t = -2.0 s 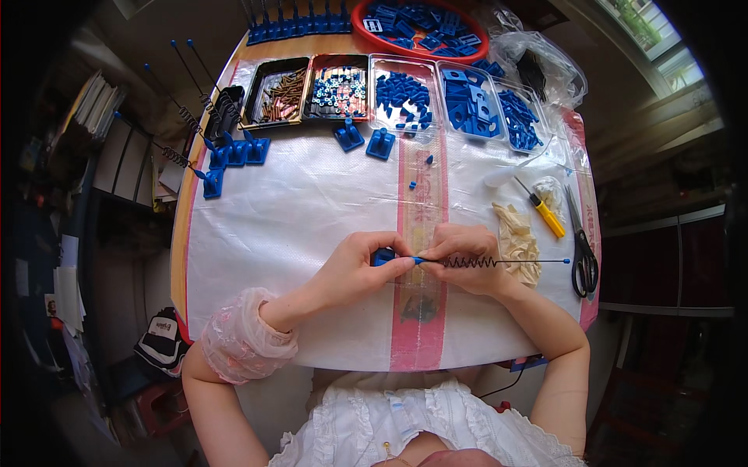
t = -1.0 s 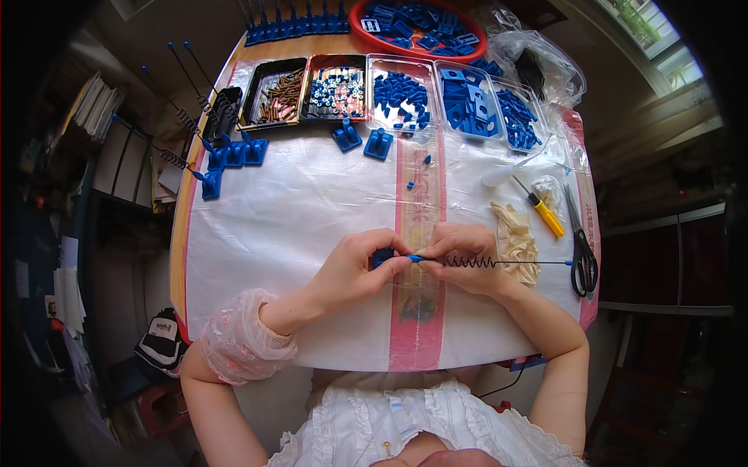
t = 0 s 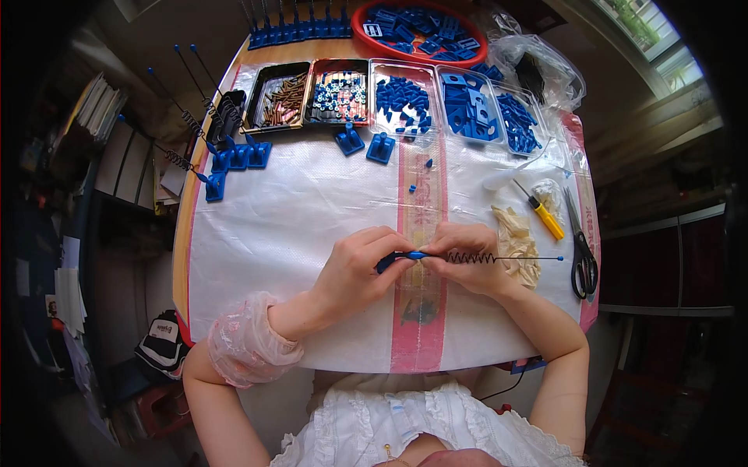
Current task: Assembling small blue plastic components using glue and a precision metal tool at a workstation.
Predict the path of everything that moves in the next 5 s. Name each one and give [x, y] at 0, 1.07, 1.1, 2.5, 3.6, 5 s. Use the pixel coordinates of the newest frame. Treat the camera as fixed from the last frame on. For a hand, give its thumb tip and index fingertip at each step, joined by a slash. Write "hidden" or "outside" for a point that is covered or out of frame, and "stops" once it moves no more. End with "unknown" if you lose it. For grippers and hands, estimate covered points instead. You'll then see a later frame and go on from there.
right hand: [426, 262]/[424, 253] [424, 257]/[425, 253] [424, 257]/[425, 254] [423, 260]/[423, 255] [424, 255]/[424, 252] [427, 250]/[425, 238]

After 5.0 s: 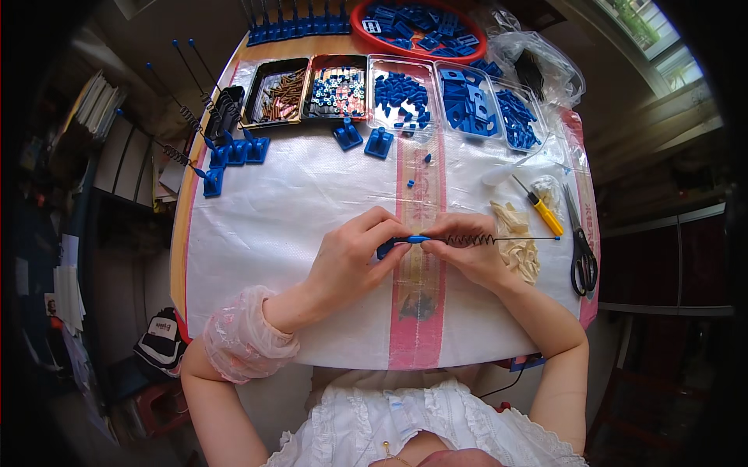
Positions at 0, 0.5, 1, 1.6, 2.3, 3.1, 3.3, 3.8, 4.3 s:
black coiled antenna with blue plastic base: [465, 241] [468, 239] [468, 237] [467, 234] [468, 235] [463, 235] [464, 223] stops
left hand: [401, 247]/[409, 235] [411, 254]/[411, 220] [376, 214]/[377, 211] [403, 245]/[399, 211] [404, 245]/[403, 217] [401, 244]/[403, 234] [402, 241]/[399, 237] [411, 255]/[411, 245] [407, 248]/[409, 247]

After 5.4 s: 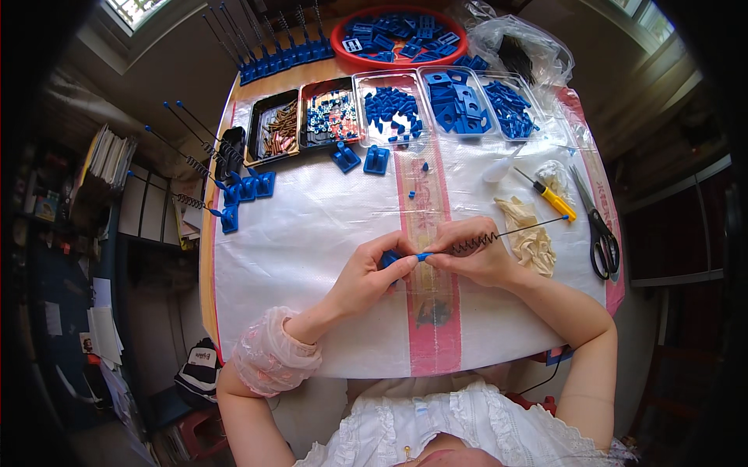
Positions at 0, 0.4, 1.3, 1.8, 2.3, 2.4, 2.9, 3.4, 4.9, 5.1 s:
black coiled antenna with blue plastic base: [470, 245] [470, 249] [471, 250] [471, 249] [471, 253] [471, 250] [471, 250] [471, 253] stops

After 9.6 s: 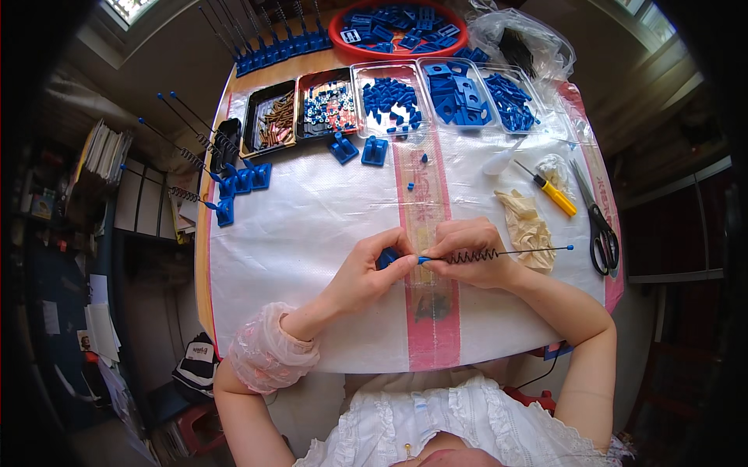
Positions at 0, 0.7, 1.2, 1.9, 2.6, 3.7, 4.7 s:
left hand: [416, 259]/[409, 263] [414, 253]/[409, 264] [408, 244]/[416, 248] [414, 246]/[413, 252] [410, 245]/[420, 247] [417, 257]/[417, 253] [416, 264]/[414, 262]

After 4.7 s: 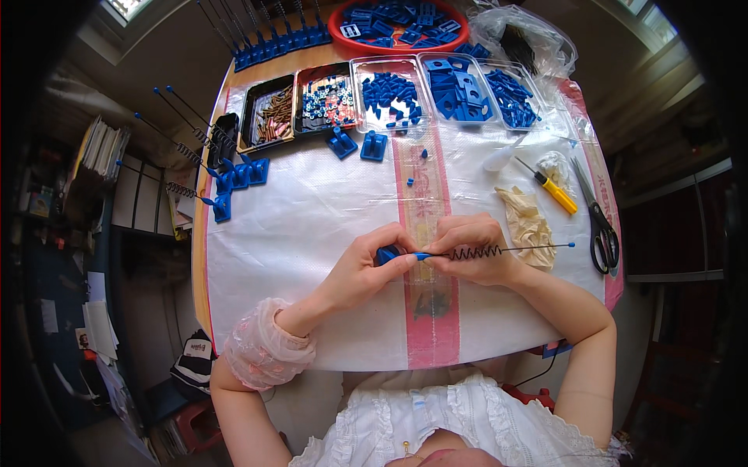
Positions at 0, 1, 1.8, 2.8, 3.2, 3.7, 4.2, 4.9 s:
black coiled antenna with blue plastic base: [472, 252] [471, 250] [471, 248] [472, 245] [473, 247] [473, 246] [471, 260] [475, 224]
left hand: [415, 261]/[413, 259] [416, 260]/[412, 258] [418, 258]/[417, 256] [417, 261]/[416, 261] [416, 261]/[416, 260] [419, 264]/[416, 259] [415, 254]/[412, 260] [420, 256]/[416, 242]
right hand: [433, 263]/[429, 254] [432, 262]/[429, 254] [433, 260]/[431, 253] [432, 259]/[430, 252] [433, 261]/[431, 254] [432, 260]/[430, 256] [430, 265]/[428, 258] [436, 242]/[435, 236]

